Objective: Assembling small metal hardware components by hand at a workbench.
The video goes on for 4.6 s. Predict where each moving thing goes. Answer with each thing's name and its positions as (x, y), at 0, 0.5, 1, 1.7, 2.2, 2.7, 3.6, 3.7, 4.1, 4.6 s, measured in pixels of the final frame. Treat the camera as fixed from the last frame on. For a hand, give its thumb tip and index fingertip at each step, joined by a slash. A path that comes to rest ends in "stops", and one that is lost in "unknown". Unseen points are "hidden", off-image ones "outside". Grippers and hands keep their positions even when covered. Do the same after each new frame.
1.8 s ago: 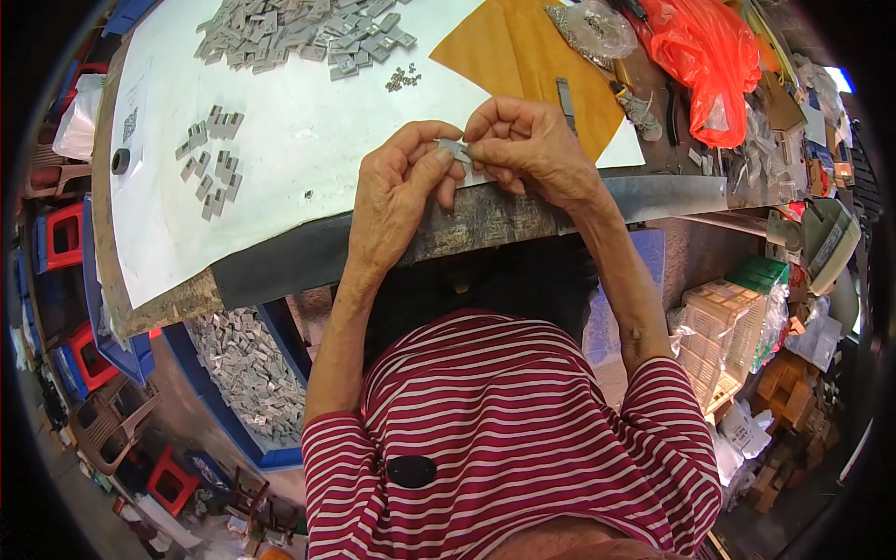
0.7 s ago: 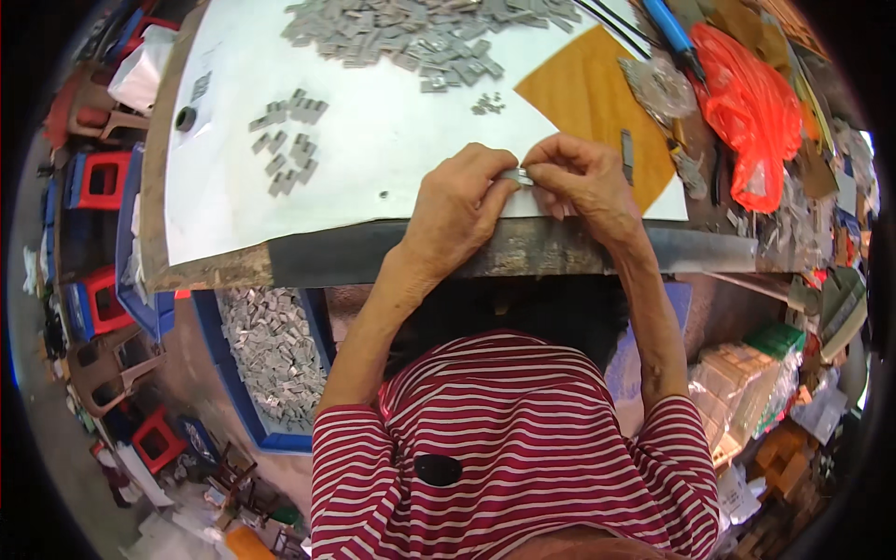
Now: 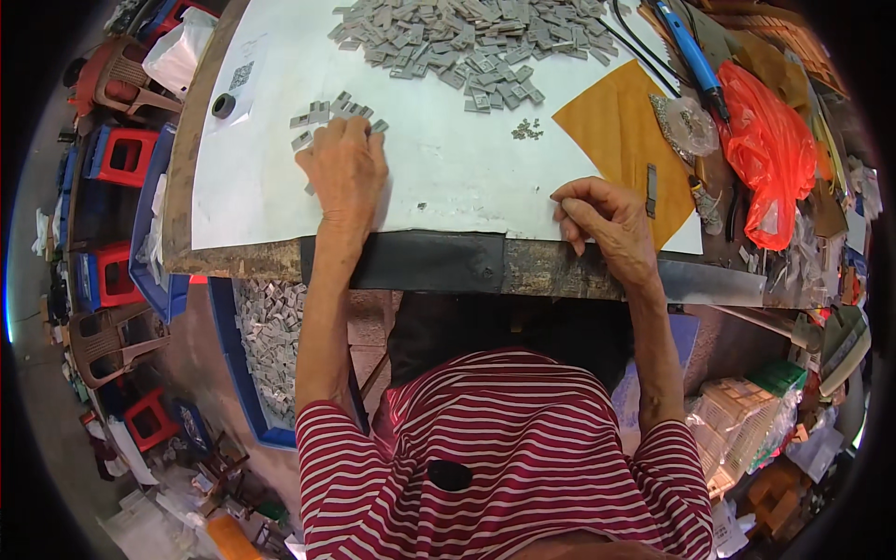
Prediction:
left hand: (376, 135)/(366, 133) (360, 130)/(355, 131) (467, 112)/(461, 101) (461, 118)/(474, 103) (477, 115)/(480, 105) (475, 112)/(478, 102) (472, 107)/(475, 98) stops
right hand: (568, 200)/(555, 198) (576, 207)/(565, 205) (575, 207)/(563, 205) (622, 202)/(613, 191) (655, 174)/(658, 167) (657, 165)/(656, 161) (659, 161)/(660, 156) stops

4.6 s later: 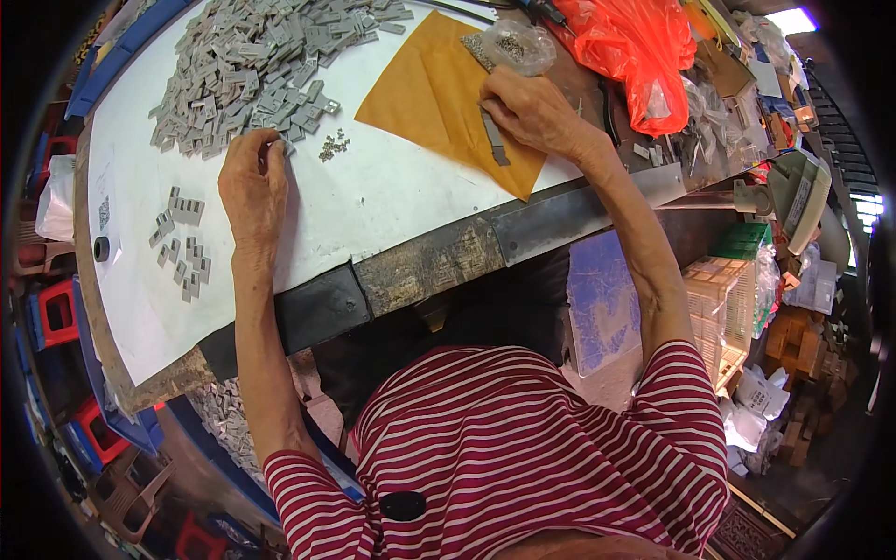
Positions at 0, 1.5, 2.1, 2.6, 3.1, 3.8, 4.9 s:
small grey metal plate: (286, 147) (280, 154) (338, 191) (367, 192) (378, 196) (376, 204) (375, 206)
tiny shiny metal clip: hidden (485, 99) (403, 171) (387, 185) (392, 187) (389, 198) (387, 201)
left hand: (277, 144)/(276, 135) (272, 154)/(266, 143) (330, 189)/(334, 175) (359, 193)/(360, 182) (376, 208)/(373, 189) stops
right hand: (490, 102)/(493, 93) (500, 95)/(495, 99) (411, 171)/(410, 170) (398, 187)/(393, 180) (404, 188)/(396, 180) (398, 198)/(395, 188) (393, 195)/(386, 197)

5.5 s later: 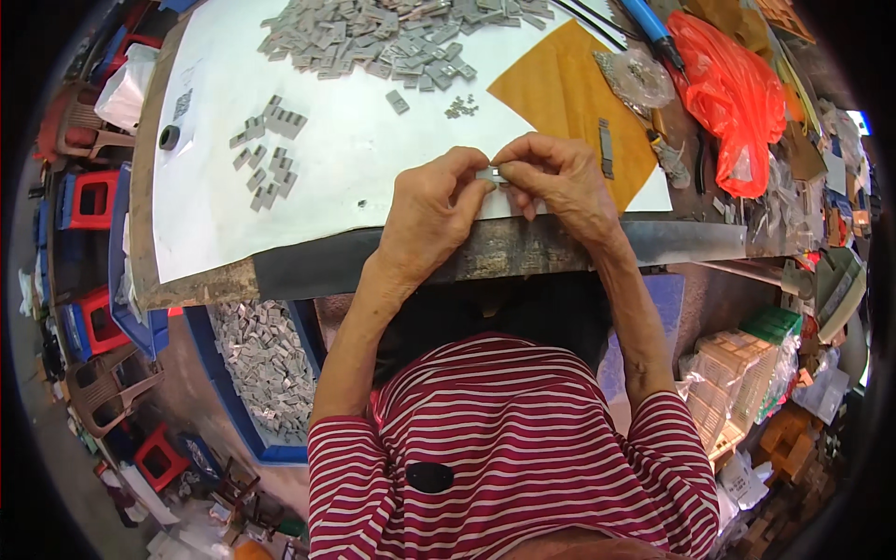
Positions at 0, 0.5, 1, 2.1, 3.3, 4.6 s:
small grey metal plate: (491, 175) (345, 135) (312, 131) stops
small grey metal plate: (398, 102) (398, 102) (398, 102) (396, 111) (484, 166) (494, 170)
tiny shiny metal clip: (497, 174) (354, 131) hidden hidden hidden hidden
left hand: (485, 185)/(481, 167) (349, 140)/(342, 138) (308, 142)/(301, 143) (409, 120)/(394, 104) (469, 165)/(467, 154) (479, 174)/(482, 159)
right hand: (507, 167)/(496, 168) (525, 168)/(507, 165) (540, 189)/(523, 184) (564, 197)/(549, 189) (611, 120)/(612, 115) (604, 110)/(610, 102)

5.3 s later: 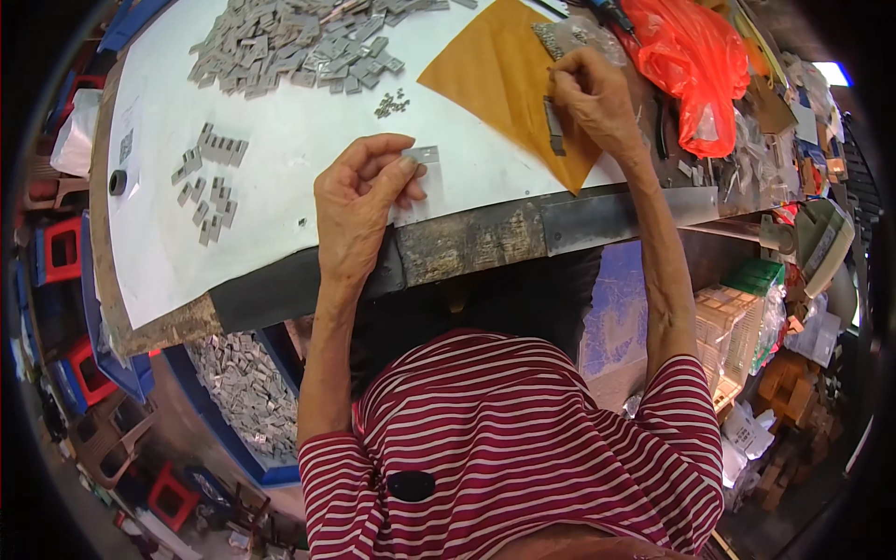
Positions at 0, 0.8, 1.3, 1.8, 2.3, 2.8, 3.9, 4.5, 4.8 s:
tiny shiny metal clip: (550, 70) (452, 142) (443, 153) (437, 158) (434, 167) stops
left hand: (408, 162)/(411, 145) (416, 169)/(412, 146) (421, 172)/(414, 149) (422, 177)/(416, 158) stops
right hand: (557, 78)/(562, 76) (465, 138)/(457, 138) (460, 143)/(446, 150) (450, 154)/(446, 154) (447, 159)/(437, 159) (445, 164)/(443, 161) (451, 173)/(442, 165) stops

